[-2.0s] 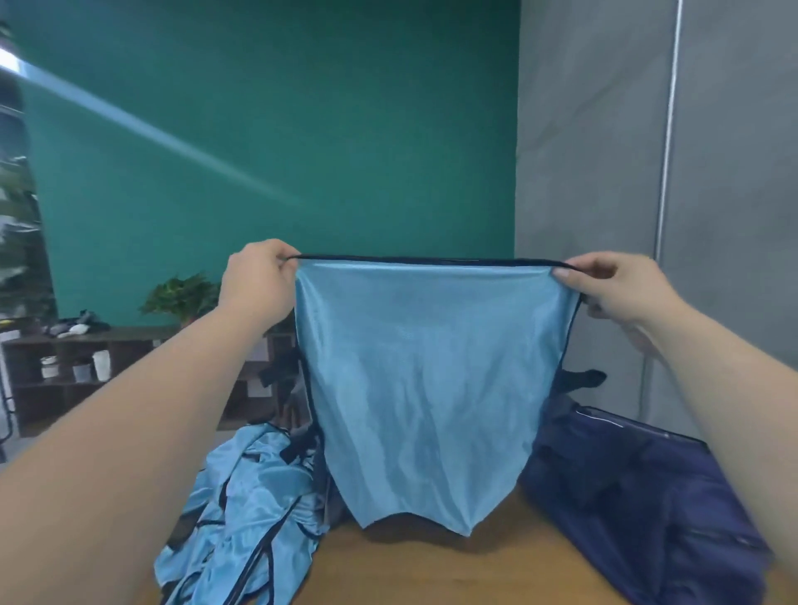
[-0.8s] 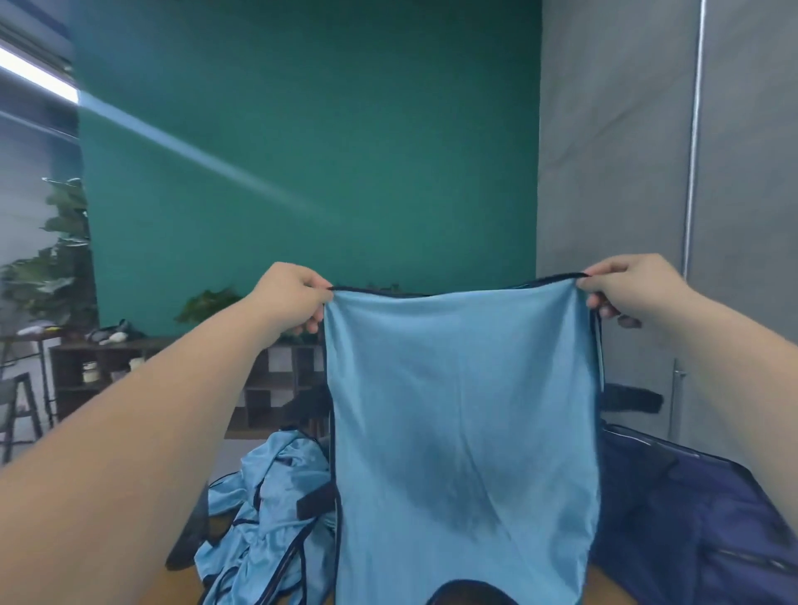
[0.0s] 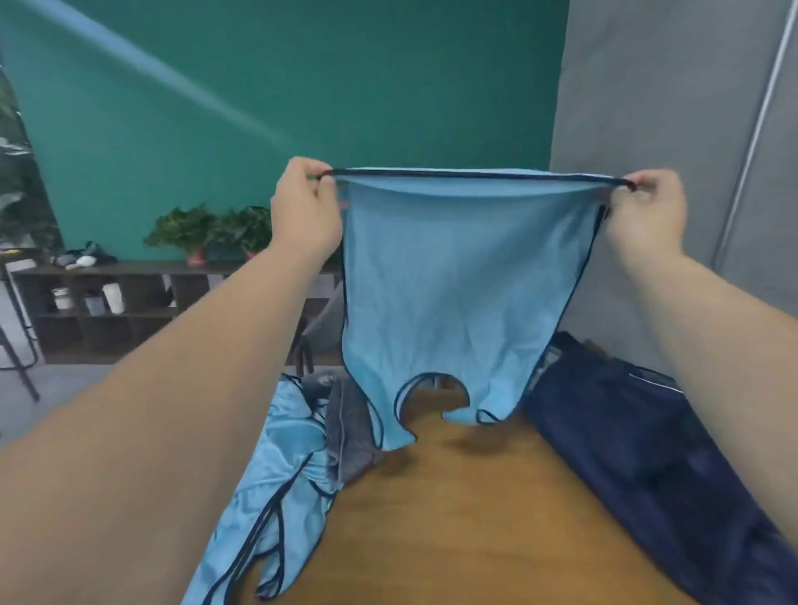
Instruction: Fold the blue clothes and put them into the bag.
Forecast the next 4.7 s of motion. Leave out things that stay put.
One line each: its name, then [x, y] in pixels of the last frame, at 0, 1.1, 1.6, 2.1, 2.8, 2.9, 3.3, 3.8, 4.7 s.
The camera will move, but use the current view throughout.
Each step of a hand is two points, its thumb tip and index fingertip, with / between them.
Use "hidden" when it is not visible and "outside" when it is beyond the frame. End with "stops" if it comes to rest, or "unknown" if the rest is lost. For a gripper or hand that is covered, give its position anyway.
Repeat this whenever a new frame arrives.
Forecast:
light blue sports vest with black trim: [459, 287] [455, 475] [457, 465] [468, 495] [496, 535] [485, 534] [480, 532] [490, 585] outside
left hand: [321, 180]/[327, 178] [344, 552]/[352, 538] [352, 526]/[342, 530] [346, 552]/[339, 551] [410, 550]/[401, 568] [407, 574]/[393, 576] [380, 552]/[375, 555] [364, 548]/[328, 571] [366, 555]/[370, 539]
right hand: [627, 194]/[630, 180] [578, 561]/[559, 547] [588, 529]/[583, 516] [621, 552]/[612, 544] [630, 535]/[622, 531] [626, 550]/[624, 547] [626, 565]/[629, 553] [642, 591]/outside [631, 567]/[624, 549]

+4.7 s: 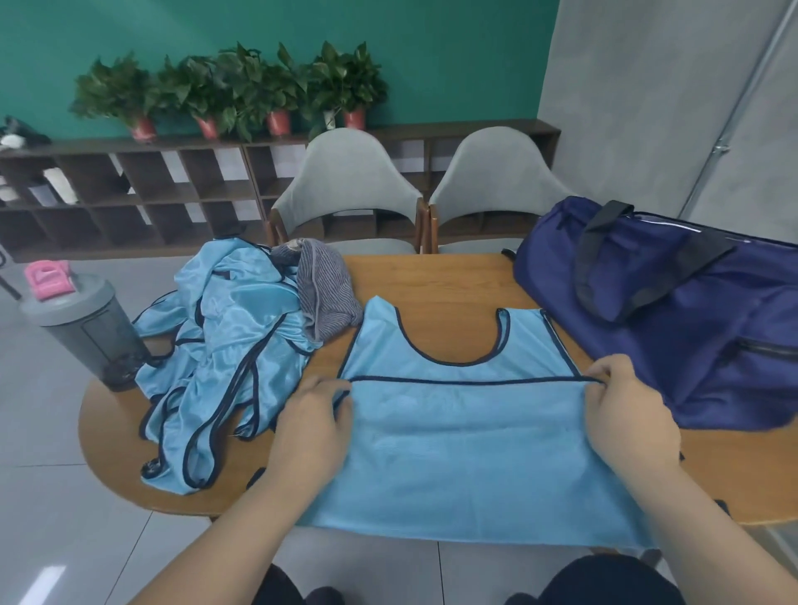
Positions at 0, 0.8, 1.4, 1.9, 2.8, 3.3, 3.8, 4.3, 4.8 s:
light blue sports vest with black trim: [468, 437] [465, 449] [473, 458] [462, 462] [458, 466] [438, 448] [434, 437] [430, 443] [455, 445]
left hand: [344, 397]/[348, 384] [358, 382]/[345, 359] [365, 355]/[358, 337] [373, 330]/[359, 333] [367, 353]/[377, 330] [344, 364]/[355, 334] [358, 358]/[366, 339] [367, 352]/[361, 338] [375, 368]/[375, 355]
right hand: [601, 391]/[597, 377] [582, 391]/[574, 366] [392, 368]/[391, 356] [392, 367]/[390, 360] [391, 363]/[389, 341] [388, 326]/[384, 316] [383, 321]/[390, 319] [388, 330]/[386, 322] [502, 337]/[515, 325]

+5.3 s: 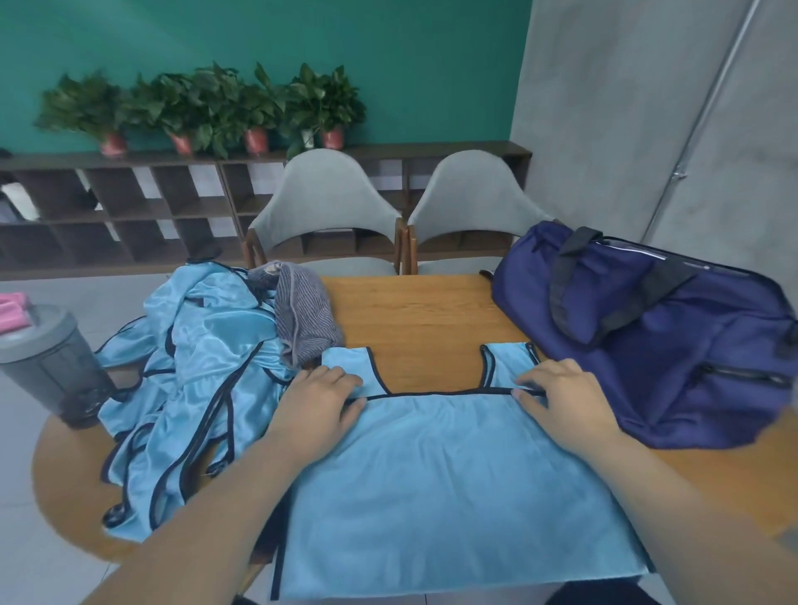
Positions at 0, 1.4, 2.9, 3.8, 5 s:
light blue sports vest with black trim: [451, 480] [457, 464] [442, 428] [436, 453] [428, 443]
left hand: [360, 399]/[355, 390] [304, 388]/[319, 387] [389, 420]/[367, 383] [361, 460]/[350, 412] [622, 544]/[580, 492]
right hand: [518, 391]/[519, 384] [578, 365]/[570, 358] [496, 399]/[505, 370] [494, 471]/[511, 421] [550, 376]/[523, 352]

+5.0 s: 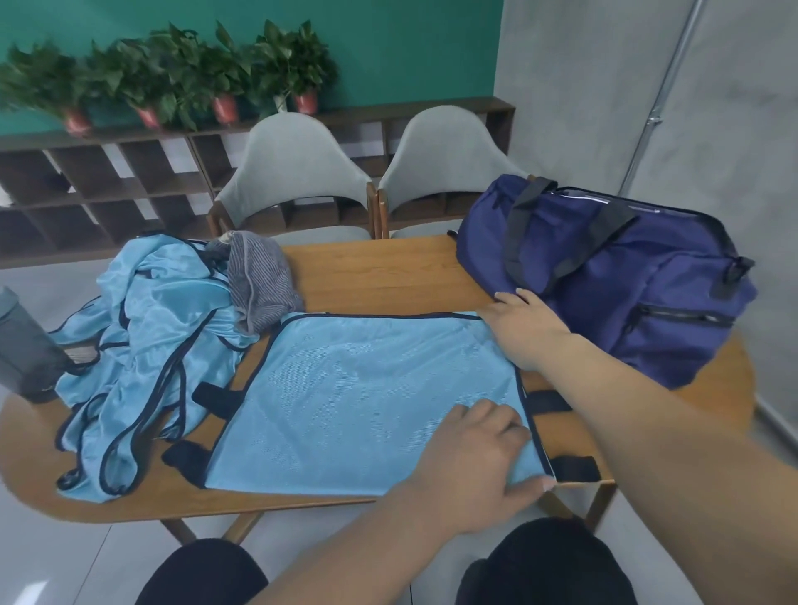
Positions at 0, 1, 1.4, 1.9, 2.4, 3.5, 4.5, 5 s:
light blue sports vest with black trim: [380, 399] [369, 403] [301, 394] [324, 429] [335, 416] [402, 396] [394, 383] [388, 387]
left hand: [549, 480]/[520, 437] [509, 414]/[498, 406] [352, 398]/[342, 406] [217, 425]/[220, 441] [235, 408]/[232, 408] [302, 360]/[296, 342] [299, 349]/[301, 332] [352, 380]/[342, 349]
right hand: [505, 330]/[481, 309] [509, 299]/[507, 300] [423, 276]/[420, 275] [332, 302]/[326, 299] [365, 317]/[352, 310] [418, 351]/[436, 335] [303, 458]/[296, 456] [408, 360]/[403, 341]

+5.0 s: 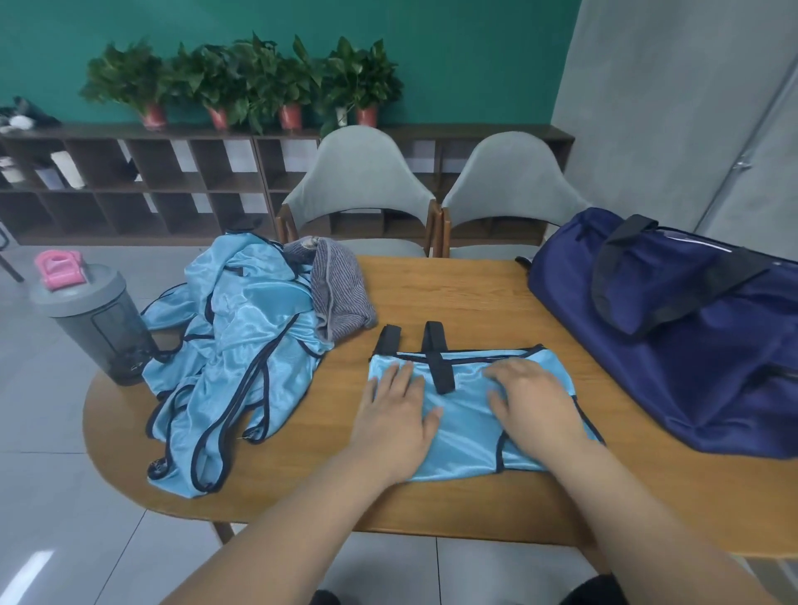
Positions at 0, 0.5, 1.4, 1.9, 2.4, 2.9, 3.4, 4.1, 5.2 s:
light blue sports vest with black trim: [469, 414] [464, 413] [464, 427] [456, 434] [484, 400] [479, 392] [474, 387] [475, 379] [489, 393]
left hand: [436, 402]/[422, 368] [437, 401]/[416, 364] [438, 409]/[429, 355] [446, 404]/[412, 366] [468, 399]/[458, 362] [473, 443]/[471, 387] [471, 446]/[464, 392] [432, 433]/[442, 419] [434, 413]/[437, 415]
right hand: [491, 388]/[484, 367] [488, 397]/[493, 362] [502, 400]/[508, 364] [462, 393]/[432, 368] [514, 377]/[524, 351] [504, 417]/[494, 384] [495, 465]/[495, 434] [509, 433]/[510, 411] [551, 409]/[564, 416]

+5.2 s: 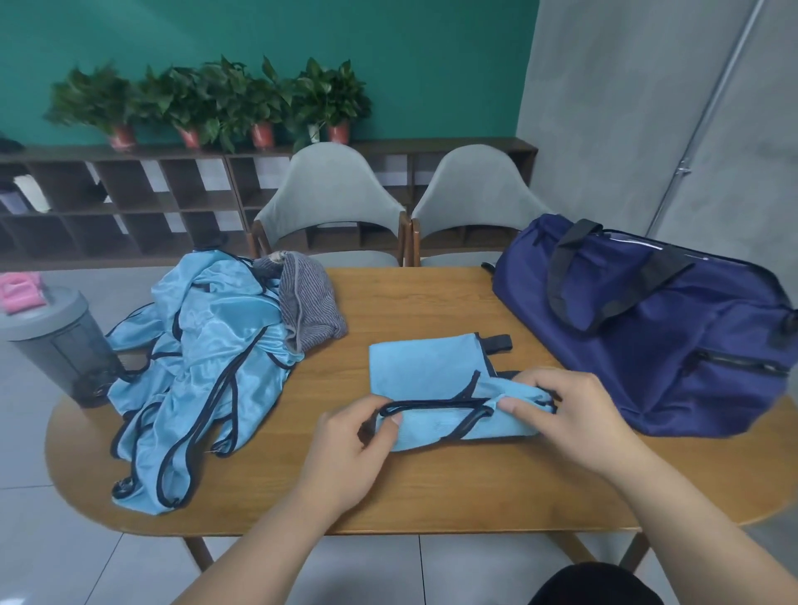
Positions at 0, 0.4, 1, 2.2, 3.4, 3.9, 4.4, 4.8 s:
light blue sports vest with black trim: [446, 390] [440, 394] [435, 394] [435, 369] [435, 381] [432, 383] stops
left hand: [396, 413]/[399, 415] [379, 359]/[375, 358] [384, 388]/[376, 356] [418, 422]/[419, 387] [423, 426]/[413, 419] [434, 398]/[406, 357] [412, 418]/[417, 388] [423, 443]/[422, 421]
right hand: [504, 402]/[516, 407] [448, 347]/[447, 348] [443, 350]/[459, 336] [451, 421]/[457, 385] [484, 433]/[478, 427] [453, 404]/[455, 366] [446, 447]/[442, 415] [452, 434]/[458, 428]

